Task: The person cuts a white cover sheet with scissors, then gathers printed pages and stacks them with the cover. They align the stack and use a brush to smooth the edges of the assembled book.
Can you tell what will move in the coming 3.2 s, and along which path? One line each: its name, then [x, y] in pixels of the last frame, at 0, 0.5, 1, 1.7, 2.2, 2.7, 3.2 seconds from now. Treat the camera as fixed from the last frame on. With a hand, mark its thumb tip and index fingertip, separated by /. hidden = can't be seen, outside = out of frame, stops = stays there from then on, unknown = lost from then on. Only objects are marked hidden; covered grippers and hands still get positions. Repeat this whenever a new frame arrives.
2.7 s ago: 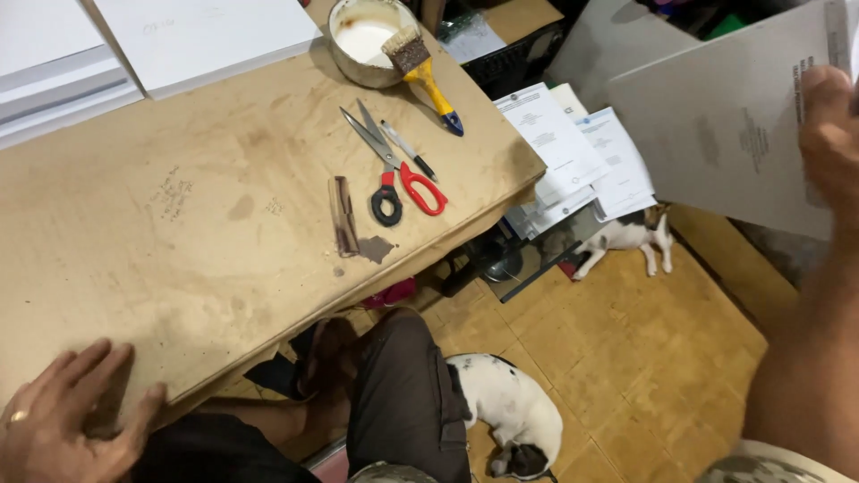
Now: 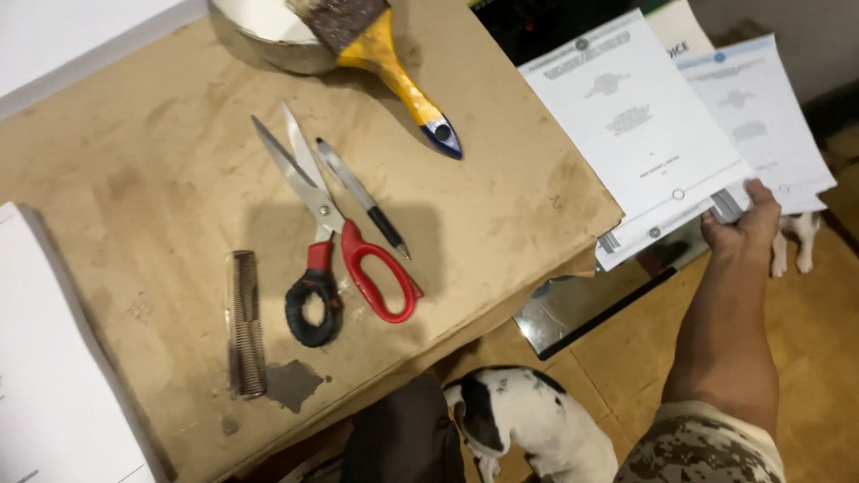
printed page stack with gray header: [47, 376] [47, 376] [71, 359] outside outside stops
printed page stack with blue header: [758, 121] [822, 108] [659, 216] outside outside outside outside
right hand: [744, 181]/[745, 181] outside unknown

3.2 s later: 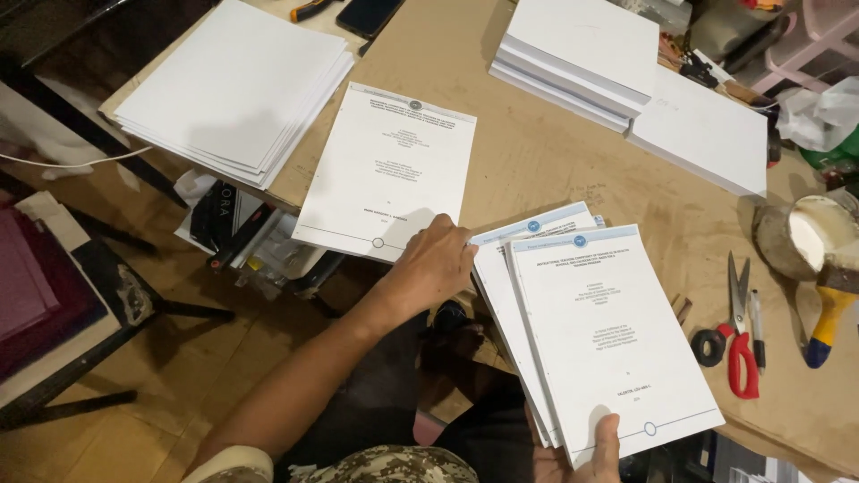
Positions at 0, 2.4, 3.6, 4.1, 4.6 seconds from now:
printed page stack with gray header: [392, 172] [391, 260] [699, 152] [695, 118] [695, 118]
printed page stack with blue header: [507, 275] [419, 180] [718, 134] [777, 77] [496, 210]
printed page stack with blue header: [612, 338] outside stops
left hand: [474, 244]/[466, 248] [349, 189]/[360, 153] [701, 57]/[698, 48] outside [431, 213]/[412, 188]
right hand: [622, 413]/[607, 390] outside unknown

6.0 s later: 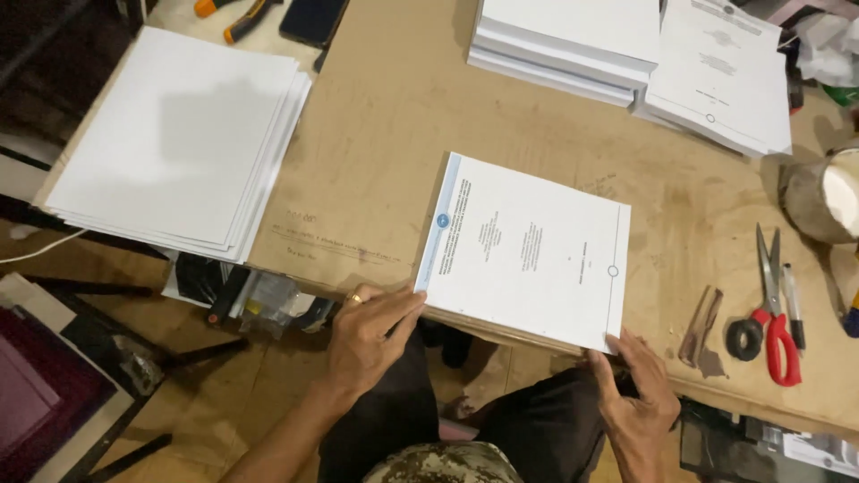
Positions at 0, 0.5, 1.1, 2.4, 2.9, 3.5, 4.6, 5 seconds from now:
printed page stack with blue header: [526, 251] [519, 283] [554, 288] stops
blank white cover sheets: hidden hidden [192, 135] [513, 356] [529, 336] [544, 353] [546, 265] [573, 270]
left hand: [421, 310]/[425, 296] [423, 299]/[421, 269] [271, 187]/[233, 167] [489, 408]/[470, 343] [556, 453]/[509, 344] [509, 411]/[514, 397] [702, 305]/[612, 297] [443, 232]/[408, 172]
right hand: [594, 357]/[611, 338] [609, 337]/[622, 322] [650, 302]/[643, 296] [554, 469]/[555, 378] [496, 448]/[568, 365] [525, 432]/[557, 382] unknown

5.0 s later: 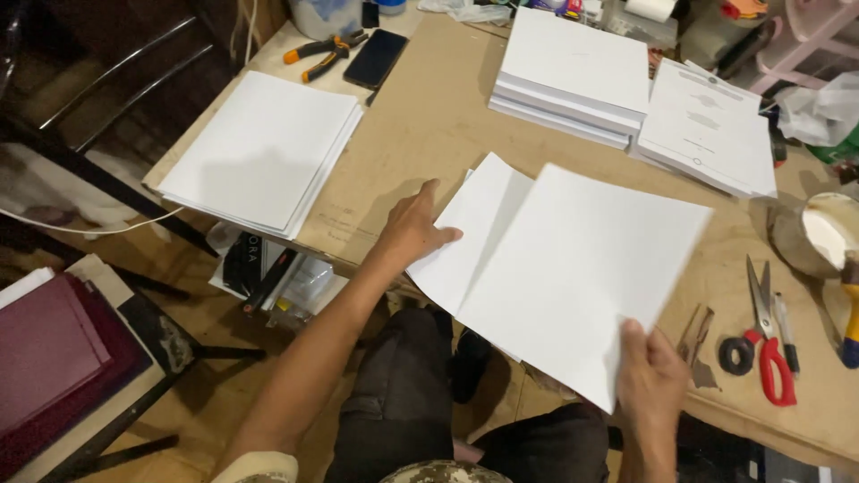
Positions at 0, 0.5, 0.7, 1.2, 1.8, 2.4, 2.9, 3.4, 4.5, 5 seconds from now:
blank white cover sheets: [570, 275] [499, 198] [506, 225] [548, 242] [533, 250] [544, 248] [539, 247] stops
left hand: [459, 232]/[434, 184] [461, 245]/[452, 231] [501, 307]/[490, 284] [459, 255]/[448, 236] [446, 246]/[441, 239] [435, 245]/[437, 241] [430, 290]/[434, 266] [425, 292]/[427, 275] [431, 288]/[432, 263] [437, 290]/[434, 269]
right hand: [637, 333]/[628, 331] [617, 315]/[605, 322] [552, 367]/[545, 334] [622, 298]/[621, 297] [650, 310]/[650, 300] [656, 342]/[651, 330] [627, 352]/[637, 340] [627, 355]/[640, 340] [616, 349]/[633, 335] [615, 349]/[632, 337]

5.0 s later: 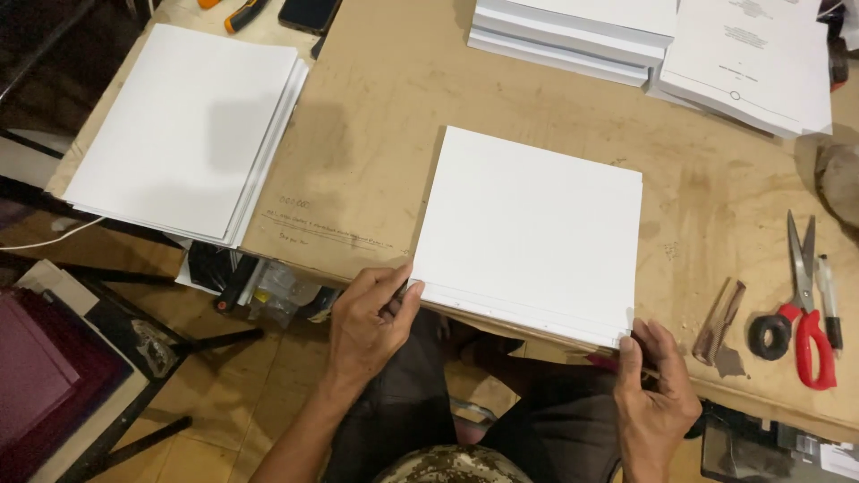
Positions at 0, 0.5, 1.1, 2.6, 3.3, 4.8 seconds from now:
left hand: [417, 289]/[412, 266] [416, 290]/[410, 262] [410, 290]/[405, 265] [410, 298]/[402, 278] [407, 302]/[403, 285] [412, 290]/[405, 268]

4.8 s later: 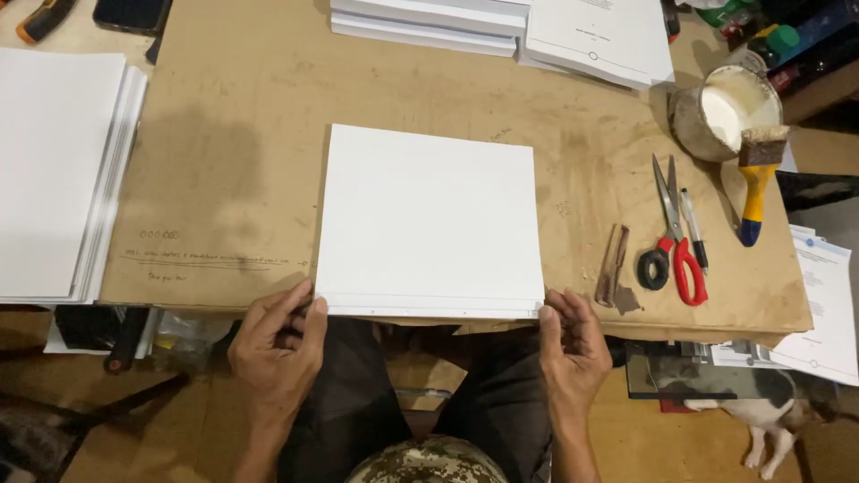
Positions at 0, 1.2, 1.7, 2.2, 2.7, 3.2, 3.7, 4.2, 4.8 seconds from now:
yellow-handled brush: [757, 184] [757, 184] [757, 184] [761, 172] [764, 163] [831, 94] [824, 64] [847, 98] [710, 291]
left hand: [320, 302]/[309, 281] [318, 302]/[312, 281] [382, 246]/[386, 220] [449, 262]/[439, 236] [446, 284]/[440, 224] [450, 284]/[449, 216] [454, 290]/[457, 215] [450, 288]/[454, 214] [445, 277]/[454, 217]
right hand: [547, 312]/[564, 291] [559, 309]/[566, 293] [557, 312]/[562, 294] [562, 307]/[569, 292] [760, 195]/[717, 194] [823, 95]/[823, 96] [788, 76]/[803, 73] [814, 108]/[832, 125] [689, 285]/[708, 282]

